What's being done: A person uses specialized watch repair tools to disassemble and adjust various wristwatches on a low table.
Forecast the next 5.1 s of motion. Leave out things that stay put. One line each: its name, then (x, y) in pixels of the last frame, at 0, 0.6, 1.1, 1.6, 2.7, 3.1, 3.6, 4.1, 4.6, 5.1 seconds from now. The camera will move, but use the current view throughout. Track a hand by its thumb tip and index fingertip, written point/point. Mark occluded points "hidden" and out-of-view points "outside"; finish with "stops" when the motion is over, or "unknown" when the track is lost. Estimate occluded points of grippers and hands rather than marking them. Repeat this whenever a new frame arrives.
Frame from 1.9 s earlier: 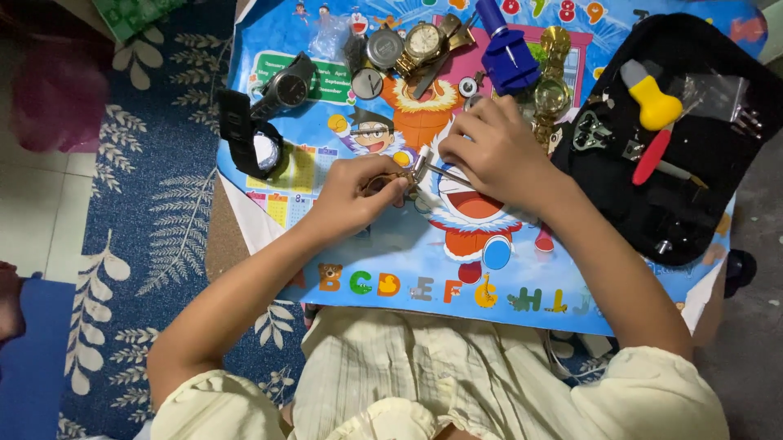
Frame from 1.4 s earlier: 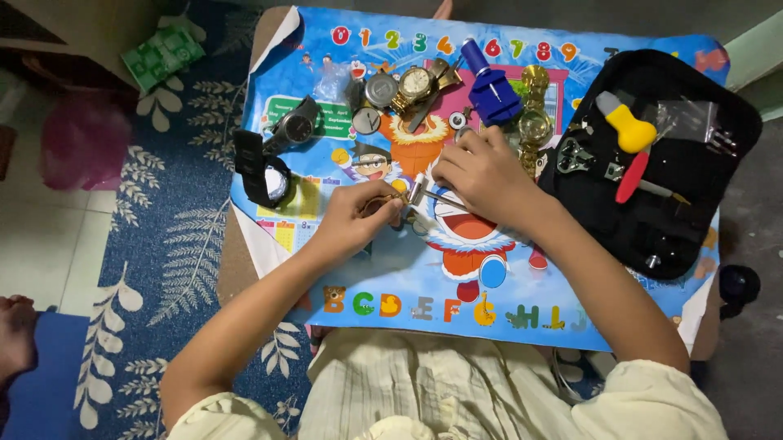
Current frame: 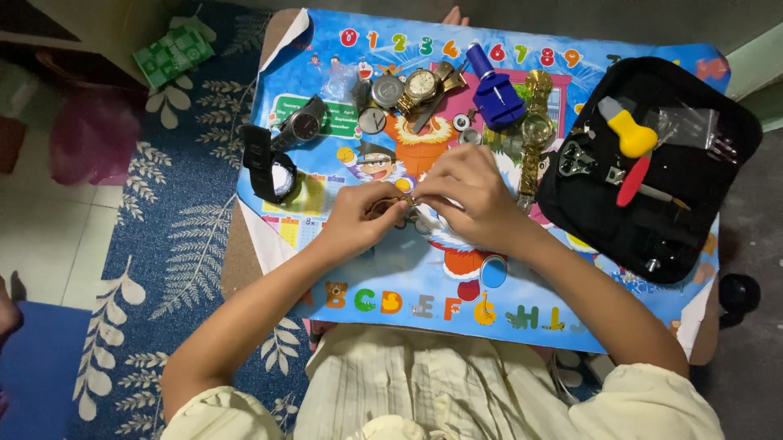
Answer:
gold watch case: (387, 207) (397, 222) (397, 221) (398, 222) (396, 219) (395, 218) (391, 210) (390, 211) (387, 207) (383, 203)
left hand: (406, 204)/(408, 209) (415, 218)/(414, 216) (414, 218)/(414, 214) (414, 219)/(414, 215) (413, 220)/(413, 225) (412, 219)/(413, 224) (409, 212)/(414, 216) (408, 211)/(412, 216) (403, 207)/(410, 212) (402, 205)/(410, 208)
right hand: (420, 193)/(414, 191) (419, 205)/(413, 206) (420, 203)/(412, 203) (419, 203)/(412, 203) (417, 224)/(409, 203) (411, 227)/(410, 192) (413, 214)/(404, 199) (424, 220)/(423, 199) (445, 219)/(440, 213) (445, 208)/(442, 213)

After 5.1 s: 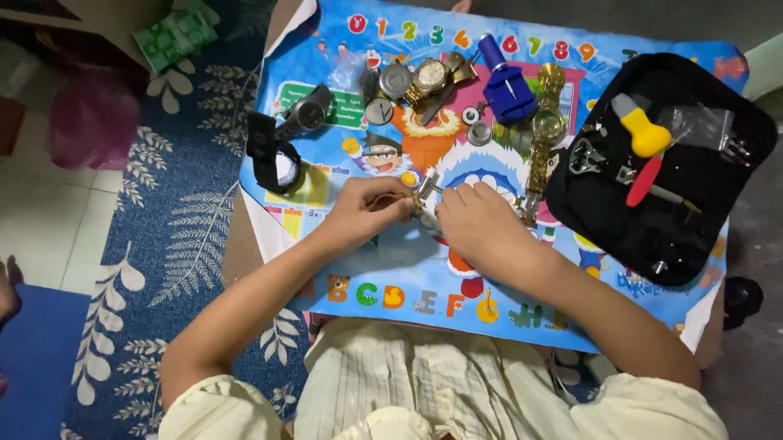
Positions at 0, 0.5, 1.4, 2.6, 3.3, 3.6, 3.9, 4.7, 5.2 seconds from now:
gold watch case: (390, 200) (391, 202) (391, 206) (364, 174) (368, 171) (366, 173) (369, 159) (432, 215) (458, 200)
small metal watchmaker's hammer: (455, 199) (463, 202) (459, 202) (455, 208) (459, 206) (471, 207) (496, 212) stops
left hand: (409, 203)/(417, 206) (408, 204)/(416, 209) (408, 207)/(414, 212) (380, 167)/(381, 169) (366, 163)/(360, 167) (367, 159)/(360, 164) (389, 158)/(372, 137) (444, 229)/(436, 200) (470, 214)/(473, 182)
right hand: (453, 207)/(449, 213) (451, 205)/(454, 215) (460, 224)/(462, 209) (431, 212)/(424, 211) (421, 225)/(428, 227) (465, 190)/(474, 192) (610, 161)/(589, 139) (501, 258)/(498, 263) (531, 212)/(532, 197)

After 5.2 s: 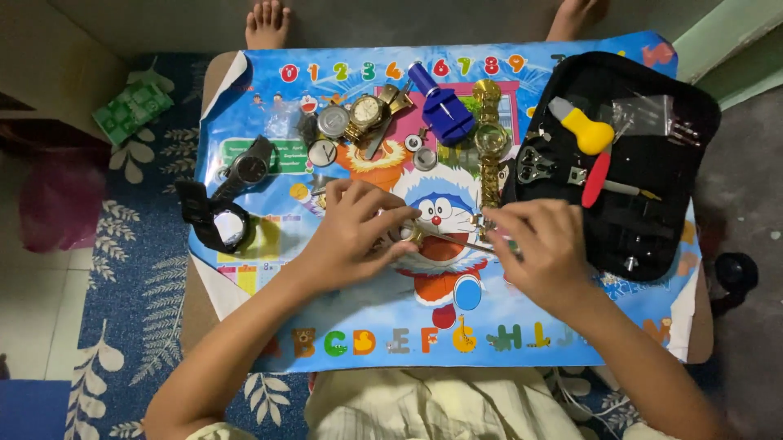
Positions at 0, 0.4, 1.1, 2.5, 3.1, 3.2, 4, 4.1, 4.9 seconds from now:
gold watch case: (404, 232) (381, 220) (398, 241) (409, 242) (411, 250) (410, 250) stops
left hand: (418, 244)/(416, 211) (371, 195)/(405, 221) (400, 232)/(412, 245) (419, 238)/(430, 232) (427, 250)/(430, 238) (427, 251)/(431, 240) (426, 257)/(429, 251) stops
right hand: (486, 229)/(482, 214) (478, 224)/(479, 214) (466, 242)/(464, 247) (442, 254)/(435, 248) (449, 243)/(443, 239) (447, 245)/(441, 241) (439, 251)/(434, 250) (440, 251)/(434, 250) (439, 253)/(432, 241)

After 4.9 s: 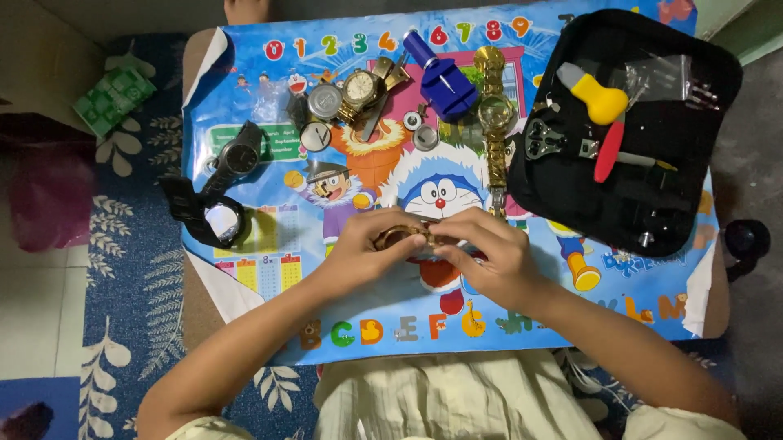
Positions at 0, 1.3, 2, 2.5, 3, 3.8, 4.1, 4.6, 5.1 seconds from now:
gold watch case: (403, 237) (402, 243) (404, 246) (403, 244) (407, 246) (383, 223) (379, 218) (383, 223) (398, 244)
left hand: (421, 242)/(426, 237) (425, 249)/(429, 241) (424, 254)/(429, 250) (427, 252)/(431, 244) (427, 254)/(432, 242) (406, 230)/(412, 223) (400, 224)/(406, 221) (404, 231)/(409, 226) (423, 248)/(428, 242)
right hand: (439, 241)/(432, 229) (439, 240)/(440, 244) (442, 243)/(445, 255) (438, 240)/(444, 251) (435, 245)/(444, 252) (455, 231)/(451, 226) (485, 227)/(481, 224) (465, 243)/(460, 242) (463, 244)/(444, 252)

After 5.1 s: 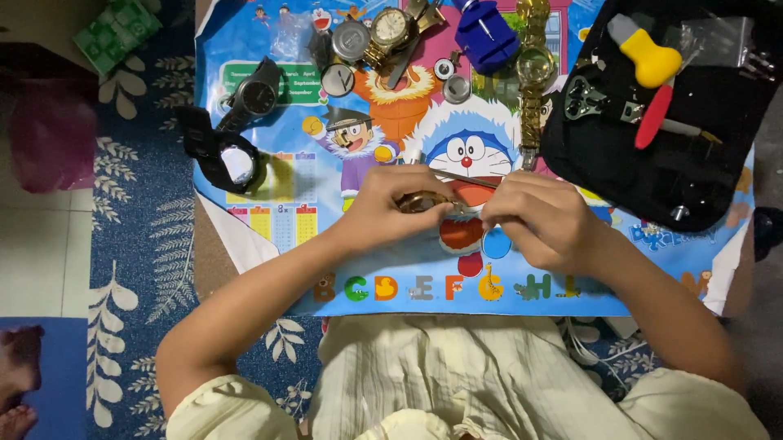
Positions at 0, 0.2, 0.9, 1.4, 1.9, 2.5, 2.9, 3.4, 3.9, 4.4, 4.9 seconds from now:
gold watch case: (425, 203) (426, 210) (416, 188) (416, 188) (430, 217) (428, 220) (430, 219) (427, 216) (425, 216) (422, 213) (422, 206)
left hand: (451, 209)/(455, 203) (453, 215)/(458, 209) (438, 192)/(442, 183) (434, 191)/(442, 181) (454, 216)/(458, 210) (453, 221)/(457, 213) (453, 220)/(454, 215) (452, 219)/(449, 213) (453, 218)/(449, 213) (452, 211)/(446, 207) (445, 206)/(447, 202)
right hand: (494, 206)/(474, 214) (480, 220)/(469, 208) (476, 210)/(478, 215) (457, 208)/(469, 207) (501, 193)/(496, 198) (461, 211)/(458, 210) (462, 206)/(459, 206) (460, 207)/(456, 208) (456, 204)/(453, 205) (457, 207)/(453, 198) (460, 198)/(456, 193)

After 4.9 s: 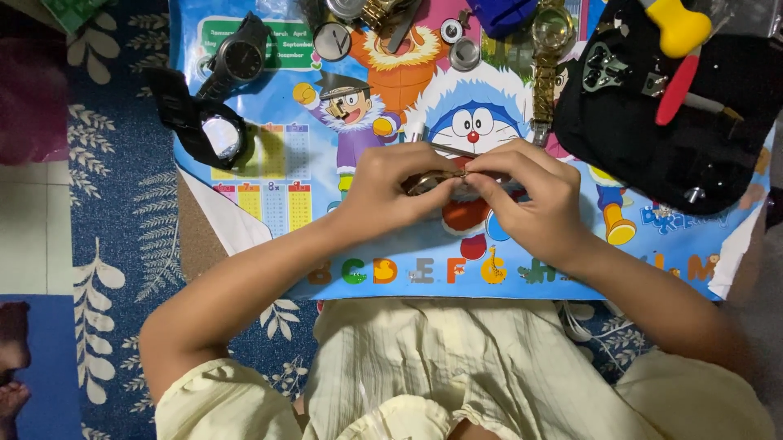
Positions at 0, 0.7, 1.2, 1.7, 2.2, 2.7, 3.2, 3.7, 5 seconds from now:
right hand: (472, 173)/(468, 167) (470, 176)/(465, 160) (470, 179)/(464, 162) (472, 176)/(467, 162) (472, 173)/(467, 153) (474, 174)/(466, 160) (472, 173)/(465, 158) (476, 171)/(466, 166) (478, 179)/(469, 187)

